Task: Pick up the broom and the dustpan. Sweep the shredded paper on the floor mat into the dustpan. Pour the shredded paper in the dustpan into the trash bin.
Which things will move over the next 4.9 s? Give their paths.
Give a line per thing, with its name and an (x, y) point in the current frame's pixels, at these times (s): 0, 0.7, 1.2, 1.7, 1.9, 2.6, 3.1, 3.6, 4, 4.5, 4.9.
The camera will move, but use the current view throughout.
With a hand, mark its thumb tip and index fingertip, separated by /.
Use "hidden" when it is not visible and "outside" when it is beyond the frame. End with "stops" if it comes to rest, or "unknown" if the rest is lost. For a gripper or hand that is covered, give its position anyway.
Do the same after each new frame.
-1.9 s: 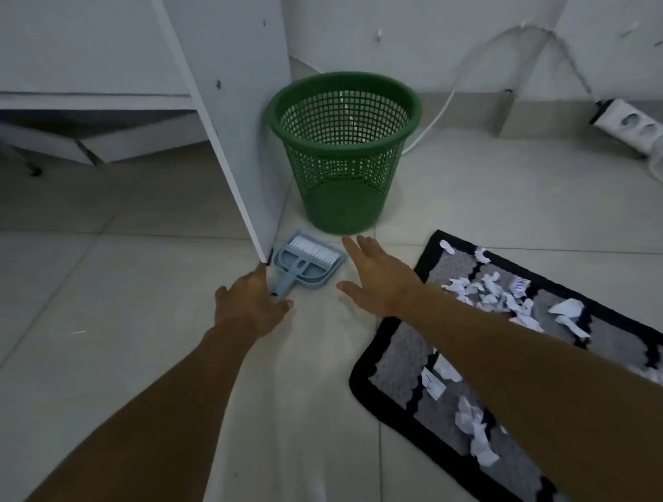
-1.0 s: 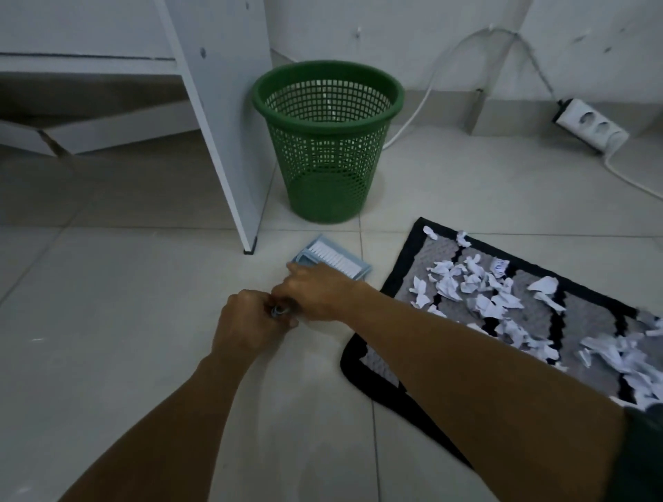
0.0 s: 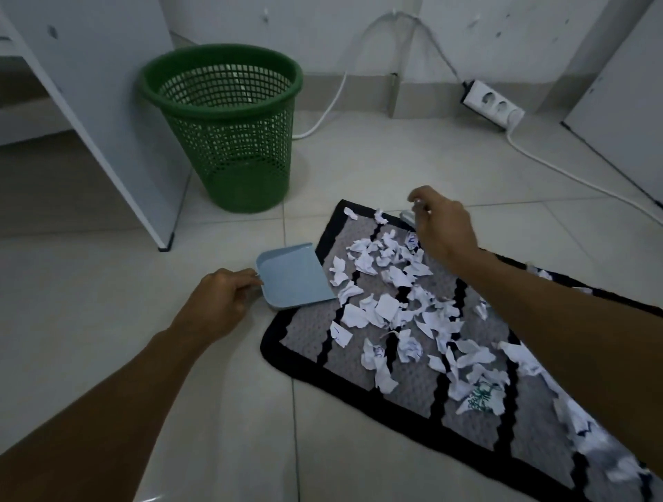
small blue dustpan: (293, 276) (320, 283) (317, 291) (321, 300) (320, 304) (310, 295) (308, 287) (311, 280) (308, 203) (197, 32) (213, 63)
small blue hand broom: (411, 217) (349, 247) (439, 227) (373, 265) (378, 245) (370, 202) (348, 228) (342, 243) (404, 153) (330, 147) (276, 164)
bunch of shredded paper: (381, 261) (342, 275) (325, 297) (336, 301) (339, 301) (328, 295) (322, 285) (321, 279) (316, 203) (221, 42) (234, 108)
left hand: (247, 292)/(266, 282) (276, 300)/(299, 288) (269, 303)/(290, 302) (272, 318)/(298, 307) (278, 325)/(298, 321) (280, 323)/(288, 327) (279, 313)/(284, 317) (284, 304)/(283, 311) (269, 227)/(278, 231) (156, 56)/(161, 57) (166, 72)/(169, 63)
right hand: (418, 204)/(410, 200) (359, 227)/(350, 220) (449, 212)/(443, 201) (383, 224)/(376, 215) (393, 219)/(382, 212) (381, 188)/(374, 187) (360, 206)/(352, 199) (352, 211)/(346, 205) (438, 109)/(434, 97) (358, 98)/(352, 87) (293, 126)/(288, 118)

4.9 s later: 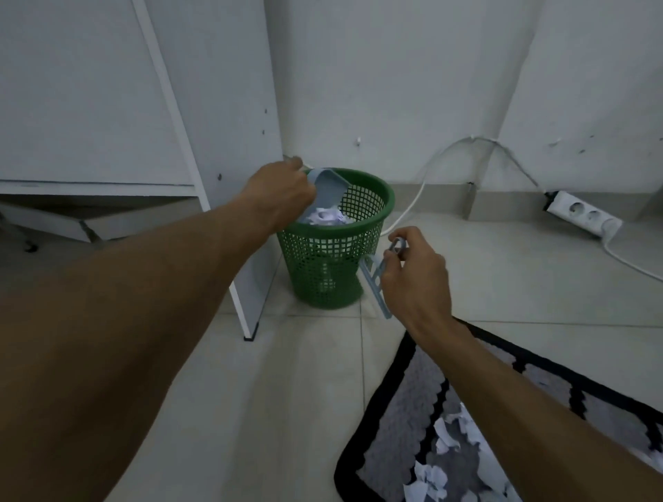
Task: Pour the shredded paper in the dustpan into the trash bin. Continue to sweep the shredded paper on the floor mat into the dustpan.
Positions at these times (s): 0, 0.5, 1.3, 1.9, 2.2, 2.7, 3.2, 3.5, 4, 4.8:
small blue dustpan: (325, 193) (349, 166) (359, 452) (410, 493) (412, 495) outside outside outside outside outside
small blue hand broom: (375, 283) (405, 290) outside (523, 421) (472, 475) outside (526, 493) outside outside outside
bunch of shredded paper: (327, 216) (335, 283) stops
bunch of shredded paper: (456, 455) (456, 455) (456, 455) (456, 455) outside outside outside outside outside outside
left hand: (289, 199)/(291, 192) (293, 185)/(304, 178) (299, 460)/(304, 459) outside/(363, 496) outside outside outside outside outside outside
right hand: (392, 248)/(388, 240) (425, 255)/(422, 249) (494, 439)/(488, 435) (533, 404)/(523, 393) (486, 428)/(476, 420) (593, 477)/(578, 467) (543, 460)/(532, 450) (511, 467)/(499, 460) (512, 482)/(501, 472) outside

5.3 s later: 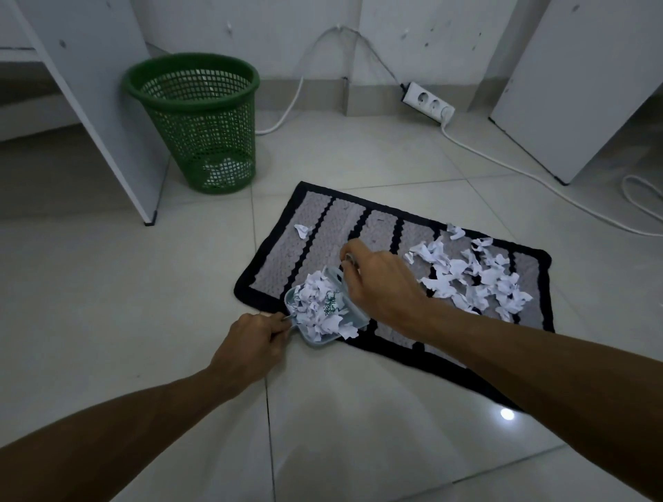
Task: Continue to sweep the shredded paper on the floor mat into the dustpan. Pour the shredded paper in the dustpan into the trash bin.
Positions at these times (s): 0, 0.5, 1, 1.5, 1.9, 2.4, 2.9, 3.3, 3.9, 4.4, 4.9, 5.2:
small blue dustpan: (321, 312) (296, 270) (200, 74) (177, 69) (172, 10) (262, 225) (275, 264) (285, 268) (326, 297) (352, 303) (358, 312) (361, 315)
small blue hand broom: (345, 287) (345, 209) (286, 138) (251, 162) (275, 167) (326, 203) (293, 224) (318, 242) (424, 268) (428, 273) (389, 276) (380, 294)
bunch of shredded paper: (320, 305) (299, 266) (208, 71) (195, 101) (221, 162) (221, 162) (221, 162) (221, 162) hidden hidden hidden hidden
left hand: (289, 328)/(297, 320) (261, 296)/(269, 290) (168, 92)/(167, 83) (148, 80)/(152, 75) (127, 32)/(135, 34) (224, 224)/(228, 229) (237, 277)/(244, 279) (254, 290)/(261, 288) (282, 309)/(296, 304) (314, 318)/(324, 317) (318, 326)/(329, 325) (322, 327)/(335, 321)
right hand: (347, 258)/(344, 259) (361, 174)/(360, 172) (302, 91)/(303, 90) (261, 127)/(260, 126) (287, 131)/(286, 127) (329, 173)/(328, 175) (298, 212)/(297, 212) (320, 207)/(318, 207) (431, 231)/(431, 228) (451, 240)/(445, 238) (403, 239)/(400, 236) (390, 263)/(388, 262)

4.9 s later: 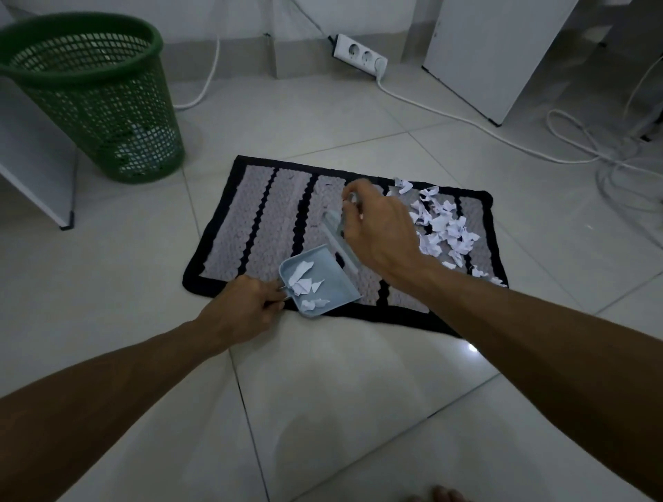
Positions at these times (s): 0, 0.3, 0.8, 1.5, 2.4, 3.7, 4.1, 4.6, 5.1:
small blue dustpan: (318, 281) (321, 283) (352, 270) (355, 263) (332, 253) (196, 97) (45, 3) outside (226, 167)
small blue hand broom: (341, 238) (334, 258) (438, 234) (379, 240) (359, 230) (277, 83) (177, 91) (189, 132) (295, 160)
bunch of shredded paper: (435, 230) (435, 230) (409, 235) (365, 252) (331, 249) (199, 94) (61, 8) (138, 143) (138, 143)
left hand: (279, 302)/(291, 299) (283, 303)/(296, 294) (318, 289)/(328, 286) (327, 282)/(330, 285) (304, 276)/(304, 286) (167, 124)/(166, 117) (19, 24)/(21, 30) (0, 25)/(14, 11) (183, 179)/(188, 184)
right hand: (349, 198)/(345, 195) (340, 224)/(338, 224) (449, 210)/(443, 205) (395, 222)/(386, 216) (364, 201)/(361, 202) (296, 28)/(289, 27) (188, 34)/(185, 38) (198, 93)/(194, 91) (297, 117)/(294, 120)

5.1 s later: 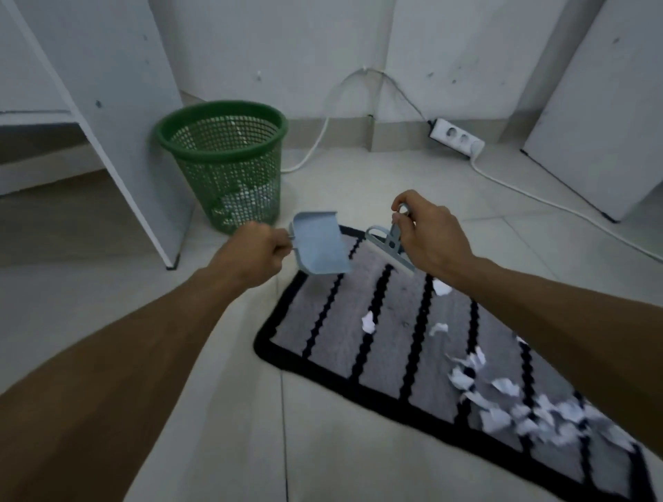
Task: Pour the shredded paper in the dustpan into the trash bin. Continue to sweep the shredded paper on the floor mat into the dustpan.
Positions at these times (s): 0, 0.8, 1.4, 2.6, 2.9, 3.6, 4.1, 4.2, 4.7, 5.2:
small blue dustpan: (319, 243) (370, 365) (404, 345) (435, 390) (429, 391) (409, 376) (419, 359) (432, 349) (499, 347) (485, 338)
small blue hand broom: (390, 248) (416, 282) (452, 314) (512, 424) (498, 376) (471, 312) (482, 332) (521, 316) (559, 336) (575, 275)
bunch of shredded paper: (523, 409) (523, 409) (523, 409) (466, 411) (427, 387) (407, 369) (415, 356) (428, 347) (495, 345) (484, 335)
left hand: (279, 250)/(282, 254) (329, 382)/(336, 385) (369, 362)/(369, 369) (387, 395)/(396, 392) (384, 399)/(389, 403) (373, 396)/(378, 395) (375, 381)/(387, 378) (390, 368)/(402, 360) (461, 357)/(468, 353) (451, 348)/(453, 346)
right hand: (400, 209)/(396, 210) (423, 253)/(419, 250) (458, 285)/(453, 283) (524, 358)/(519, 356) (531, 328)/(525, 325) (489, 294)/(485, 292) (506, 303)/(502, 298) (547, 289)/(543, 285) (573, 324)/(563, 318) (599, 259)/(590, 254)

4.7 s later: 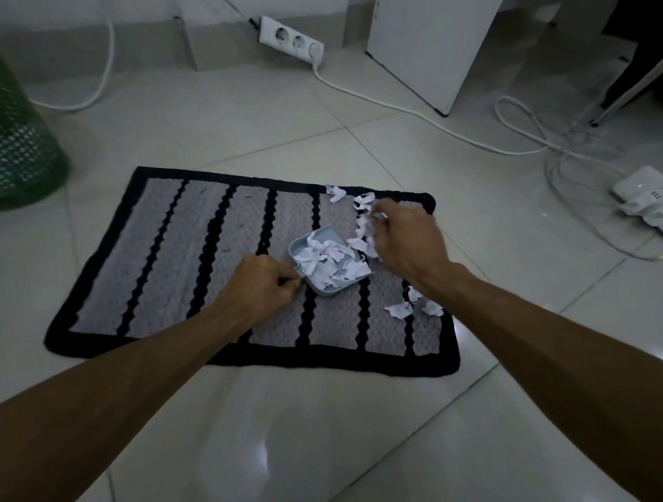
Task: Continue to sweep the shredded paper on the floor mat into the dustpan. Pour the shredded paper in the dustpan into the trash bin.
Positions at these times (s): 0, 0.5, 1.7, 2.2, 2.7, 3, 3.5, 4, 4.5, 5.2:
small blue dustpan: (327, 261) (313, 257) (304, 245) (301, 252) (300, 251) (251, 210) outside outside outside (280, 292)
small blue hand broom: (374, 236) (381, 172) (374, 208) (324, 236) (340, 236) (323, 174) (131, 165) outside (27, 163) (457, 298)
bunch of shredded paper: (331, 260) (320, 253) (317, 245) (311, 257) (311, 256) (263, 214) outside outside outside outside
left hand: (293, 281)/(301, 275) (281, 276)/(285, 273) (264, 260)/(267, 265) (260, 264)/(267, 269) (265, 270)/(276, 263) (215, 239)/(224, 230) outside outside outside (231, 288)/(238, 293)
right hand: (382, 221)/(376, 217) (394, 150)/(389, 147) (384, 182)/(381, 185) (329, 194)/(327, 198) (348, 196)/(348, 196) (342, 129)/(341, 127) (137, 103)/(134, 102) outside (23, 97)/(23, 100) (472, 253)/(472, 258)

